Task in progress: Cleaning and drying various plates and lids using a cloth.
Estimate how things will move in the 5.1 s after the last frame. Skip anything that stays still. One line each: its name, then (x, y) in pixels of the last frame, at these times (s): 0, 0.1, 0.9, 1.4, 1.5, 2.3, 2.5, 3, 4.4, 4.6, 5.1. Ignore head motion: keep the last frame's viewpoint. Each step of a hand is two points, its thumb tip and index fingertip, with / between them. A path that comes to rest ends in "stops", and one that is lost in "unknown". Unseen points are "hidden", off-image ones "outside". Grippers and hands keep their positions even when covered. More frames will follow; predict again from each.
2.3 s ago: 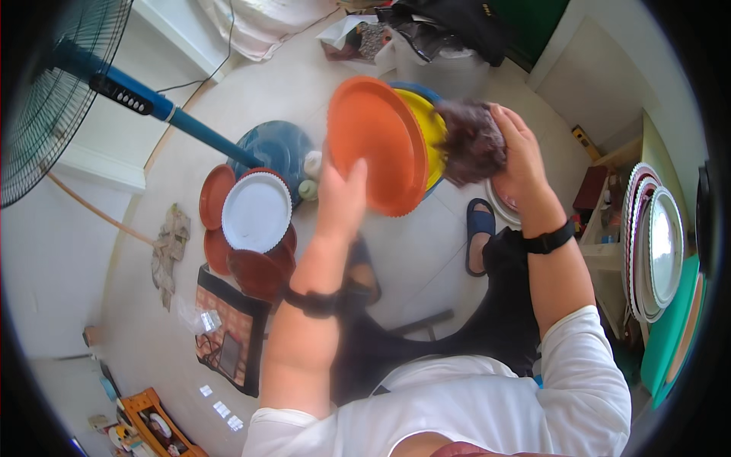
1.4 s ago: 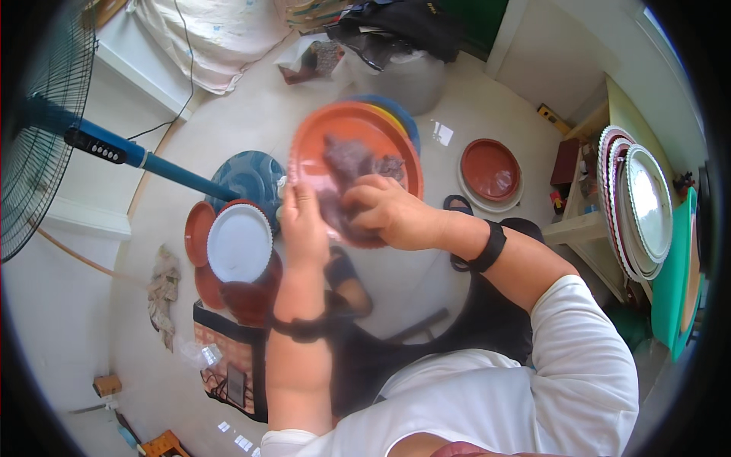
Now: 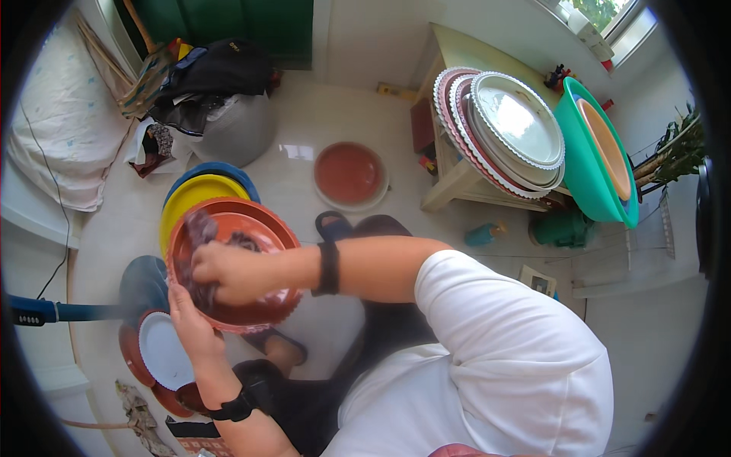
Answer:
orange scalloped plastic plate: (235, 265) (219, 263) (195, 260) (252, 279) (251, 272) (160, 246) (159, 229) (176, 260) (182, 264) (207, 275) (216, 286)
dark purple-brown cloth: (209, 246) (204, 280) (205, 257) (250, 220) (213, 246) (236, 226) (233, 208) (222, 231) (213, 246) (227, 201) (206, 288)
left hand: (171, 284)/(183, 268) (158, 291)/(170, 276) (144, 303)/(151, 288) (181, 290)/(192, 269) (185, 287)/(197, 269) (132, 315)/(141, 294) (136, 307)/(140, 291) (147, 305)/(156, 261) (141, 307)/(152, 277) (150, 301)/(168, 272) (190, 295)/(203, 272)
right hand: (217, 291)/(202, 285) (227, 309)/(211, 305) (241, 307)/(235, 305) (234, 236)/(228, 227) (219, 276)/(202, 267) (216, 198)/(207, 201) (214, 213)/(193, 194) (233, 264)/(212, 253) (255, 270)/(246, 271) (247, 213)/(239, 211) (240, 293)/(211, 295)

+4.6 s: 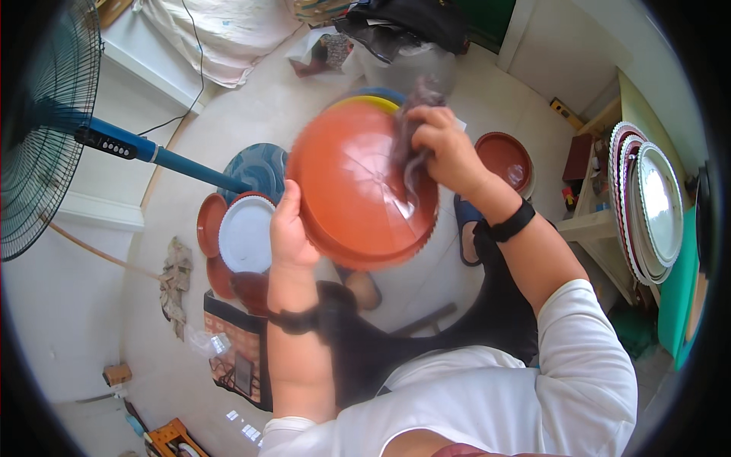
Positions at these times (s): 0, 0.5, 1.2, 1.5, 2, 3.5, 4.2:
orange scalloped plastic plate: (361, 186) (373, 200) (328, 160) (320, 155) (362, 177) (312, 165) (284, 394)
dark purple-brown cloth: (413, 131) (361, 196) (417, 189) (388, 249) (363, 153) (434, 144) (424, 157)
left hand: (287, 181)/(319, 164) (344, 195)/(362, 181) (253, 197)/(284, 154) (283, 187)/(297, 170) (323, 179)/(346, 169) (244, 194)/(263, 165) (275, 391)/(279, 389)
right hand: (427, 152)/(422, 146) (389, 218)/(366, 205) (416, 149)/(401, 152) (374, 221)/(357, 218) (365, 183)/(367, 146) (435, 146)/(422, 134) (425, 148)/(415, 138)

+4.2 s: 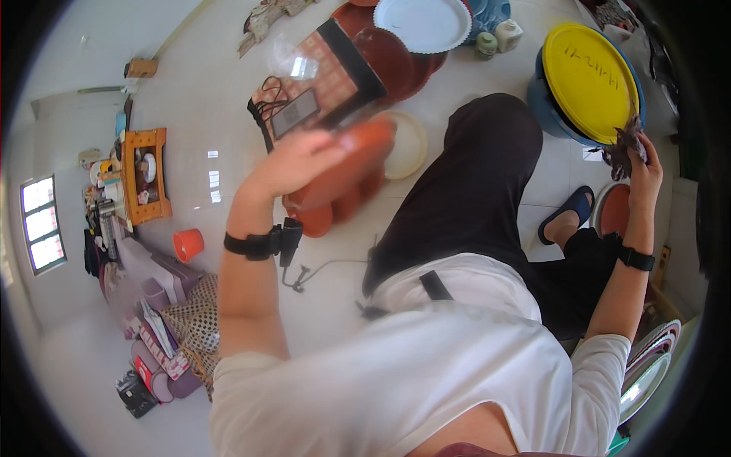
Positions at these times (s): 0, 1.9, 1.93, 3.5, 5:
orange scalloped plastic plate: (343, 163) (310, 211) (305, 215) hidden hidden
dark purple-brown cloth: (625, 149) (645, 194) (644, 188) (654, 332) hidden
left hand: (341, 153)/(339, 154) (345, 223)/(343, 219) (338, 222)/(335, 218) (617, 108)/(621, 109) (588, 170)/(596, 162)
right hand: (632, 146)/(633, 133) (659, 195)/(658, 180) (658, 190)/(657, 176) (660, 355)/(666, 344) (627, 427)/(626, 426)

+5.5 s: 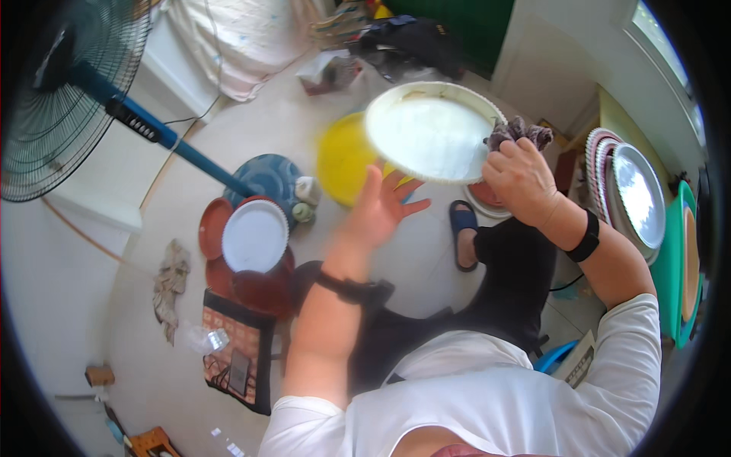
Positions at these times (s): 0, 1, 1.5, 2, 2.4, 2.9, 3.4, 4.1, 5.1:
dark purple-brown cloth: (517, 136) (444, 121) (434, 116) (422, 118) (379, 133) (338, 120) (368, 151) (378, 101) (367, 200)
pale greenish-white scalloped plate: (435, 133) (329, 130) (361, 123) (359, 126) (362, 130) (350, 124) (332, 134) (367, 140) (363, 126)
left hand: (379, 166)/(403, 153) (322, 183)/(306, 157) (336, 169)/(324, 148) (342, 169)/(326, 152) (349, 165)/(320, 146) (341, 155)/(311, 134) (298, 166)/(298, 153) (349, 181)/(327, 149) (325, 173)/(312, 156)
right hand: (497, 181)/(498, 180) (474, 85)/(458, 83) (469, 82)/(456, 78) (459, 96)/(439, 92) (382, 115)/(387, 116) (341, 141)/(330, 129) (379, 171)/(373, 166) (365, 127)/(367, 118) (361, 206)/(357, 206)

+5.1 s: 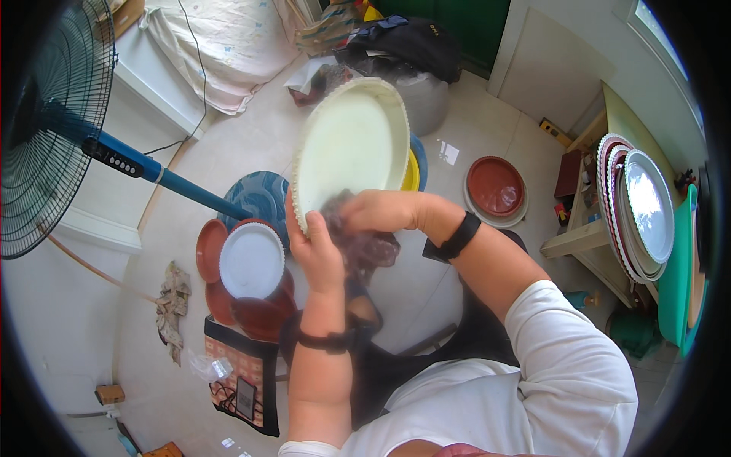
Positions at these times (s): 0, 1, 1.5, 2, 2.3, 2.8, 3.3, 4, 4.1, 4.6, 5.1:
dark purple-brown cloth: (360, 234) (342, 216) (377, 170) (417, 202) (425, 148) (413, 121) (353, 198) (421, 155) (422, 178) (409, 213) (398, 244)
pale greenish-white scalloped plate: (351, 154) (344, 160) (331, 159) (334, 155) (304, 177) (368, 196) (327, 174) (385, 206) (370, 206) (337, 192) (309, 168)
left hand: (311, 212)/(297, 190) (295, 214)/(298, 197) (262, 215)/(282, 195) (267, 203)/(293, 171) (266, 208)/(285, 187) (334, 219)/(348, 198) (319, 210)/(341, 203) (369, 241)/(370, 232) (332, 234)/(342, 215) (310, 211)/(319, 195) (345, 203)/(339, 189)
right hand: (353, 242)/(350, 240) (374, 240)/(364, 235) (390, 209)/(382, 191) (409, 170)/(394, 156) (435, 116)/(413, 133) (398, 142)/(397, 141) (362, 234)/(341, 206) (416, 134)/(412, 143) (414, 151)/(408, 162) (403, 184)/(398, 194) (379, 206)/(368, 219)

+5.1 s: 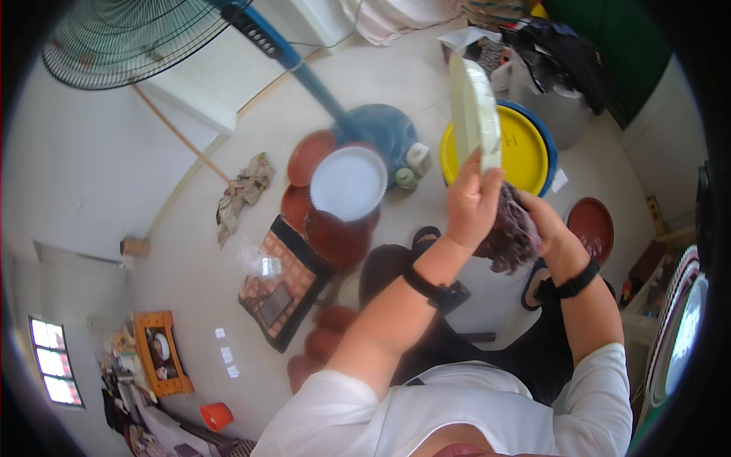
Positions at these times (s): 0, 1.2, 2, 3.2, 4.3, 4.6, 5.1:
dark purple-brown cloth: (509, 231) (585, 146) (562, 152) (571, 175) (574, 209) (577, 245) (642, 372)
pale greenish-white scalloped plate: (474, 120) (491, 140) (448, 120) (292, 427) (305, 428) hidden hidden
left hand: (494, 168)/(490, 153) (423, 144)/(445, 134) (357, 148)/(390, 118) (322, 416)/(321, 417) (334, 311)/(329, 302) (413, 194)/(413, 185) (513, 211)/(516, 200)
right hand: (511, 187)/(495, 194) (580, 146)/(583, 138) (562, 156)/(558, 152) (580, 155)/(568, 156) (596, 184)/(579, 183) (596, 226)/(596, 195) (659, 364)/(663, 350)

